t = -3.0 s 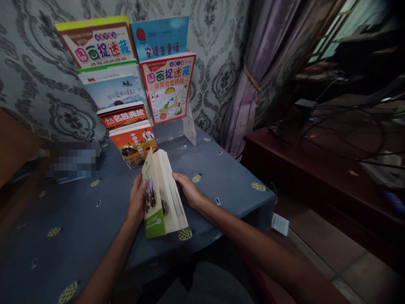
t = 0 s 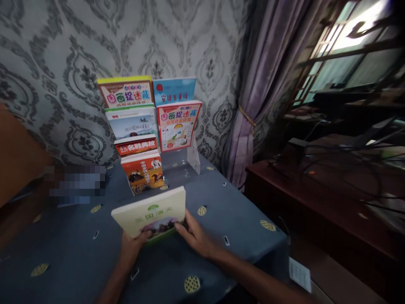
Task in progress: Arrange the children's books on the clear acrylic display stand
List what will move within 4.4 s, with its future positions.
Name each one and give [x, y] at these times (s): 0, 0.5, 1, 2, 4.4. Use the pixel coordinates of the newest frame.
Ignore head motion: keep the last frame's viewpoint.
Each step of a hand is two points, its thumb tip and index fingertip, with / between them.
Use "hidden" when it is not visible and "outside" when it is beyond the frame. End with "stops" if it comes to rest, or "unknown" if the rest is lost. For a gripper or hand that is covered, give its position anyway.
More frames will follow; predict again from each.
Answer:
cream and green Three Kingdoms book: [154, 217] [152, 213] [159, 200] [179, 185] [177, 126]
right hand: [175, 223]/[170, 215] [176, 216]/[172, 209] [181, 196]/[178, 192] [196, 180]/[195, 181] [188, 122]/[186, 117]

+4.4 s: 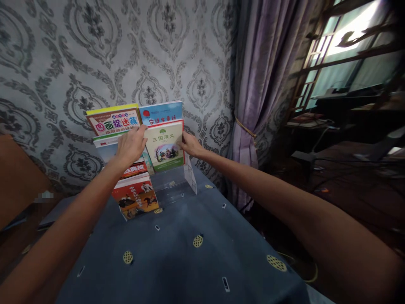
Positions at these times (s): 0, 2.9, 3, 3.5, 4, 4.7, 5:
right hand: [178, 143]/[176, 137] [182, 150]/[182, 141] [182, 150]/[183, 141] [182, 147]/[179, 144] [177, 142]/[181, 133] [177, 143]/[177, 135] [177, 143]/[178, 135]

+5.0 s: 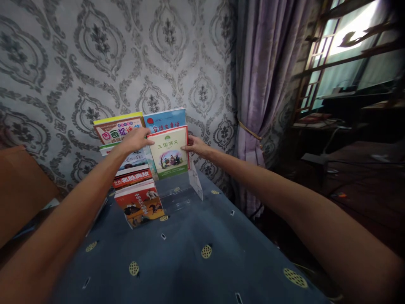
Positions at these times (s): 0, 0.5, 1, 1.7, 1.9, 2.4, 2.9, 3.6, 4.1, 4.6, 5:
left hand: [152, 142]/[150, 139] [154, 142]/[151, 139] [150, 148]/[152, 142] [167, 164]/[162, 158] [169, 164]/[164, 159] [167, 158]/[156, 148] [159, 159]/[154, 148] [124, 153]/[124, 141] [92, 140]/[96, 136] [98, 148]/[101, 145] [148, 136]/[147, 132]
right hand: [181, 149]/[181, 140] [182, 149]/[180, 139] [182, 148]/[181, 142] [181, 148]/[181, 142] [181, 148]/[182, 142] [181, 149]/[182, 142] [181, 149]/[182, 142] [177, 151]/[178, 142] [177, 150]/[180, 143] [184, 148]/[189, 140] [179, 162]/[179, 159]

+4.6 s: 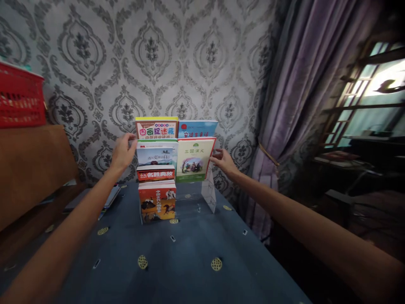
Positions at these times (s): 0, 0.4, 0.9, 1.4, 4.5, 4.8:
left hand: [137, 141]/[138, 138] [181, 140]/[180, 136] [190, 142]/[187, 139] [189, 141]/[187, 137] [96, 217]/[120, 205] [100, 201]/[105, 197]
right hand: [209, 157]/[213, 151] [204, 170]/[203, 167] [195, 214]/[192, 213] [195, 224]/[192, 222] [118, 249]/[114, 254] [126, 252]/[119, 252]

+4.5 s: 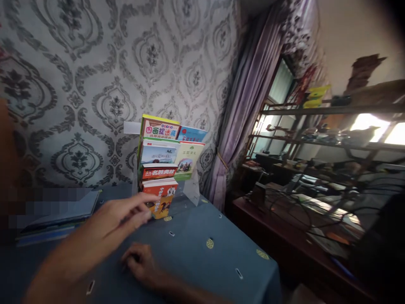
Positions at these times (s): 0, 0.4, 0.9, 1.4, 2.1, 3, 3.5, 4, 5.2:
thin grey notebook: [60, 209] [60, 209] [71, 206] [74, 207] [76, 204] [84, 210] [131, 274] [182, 275] [179, 279]
left hand: [148, 211]/[157, 199] [90, 207]/[91, 202] [92, 207]/[76, 207] [92, 210]/[82, 212] [88, 213]/[84, 214] [85, 225]/[88, 222] [146, 279]/[148, 266] [169, 278]/[167, 260] [177, 270]/[174, 250]
right hand: [123, 259]/[118, 267] [130, 260]/[122, 263] [130, 258]/[121, 264] [131, 257]/[122, 262] [131, 255]/[122, 261] [130, 254]/[123, 256] [145, 248]/[140, 243] [194, 263]/[186, 258] [180, 260]/[175, 240]

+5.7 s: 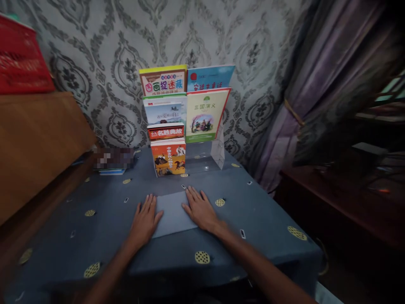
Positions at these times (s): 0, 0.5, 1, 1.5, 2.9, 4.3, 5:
thin grey notebook: [173, 212] [172, 212] [168, 212] [171, 210] [182, 209] stops
left hand: [159, 212]/[156, 198] [176, 228]/[169, 207] [185, 229]/[185, 213] [180, 224]/[183, 222] [163, 198]/[163, 190] [168, 234]/[166, 201] [169, 211]/[165, 194]
right hand: [182, 204]/[184, 190] [182, 203]/[183, 190] [182, 204]/[183, 190] [193, 219]/[189, 210] [185, 197]/[191, 202] [181, 202]/[181, 188] [185, 231]/[186, 208]

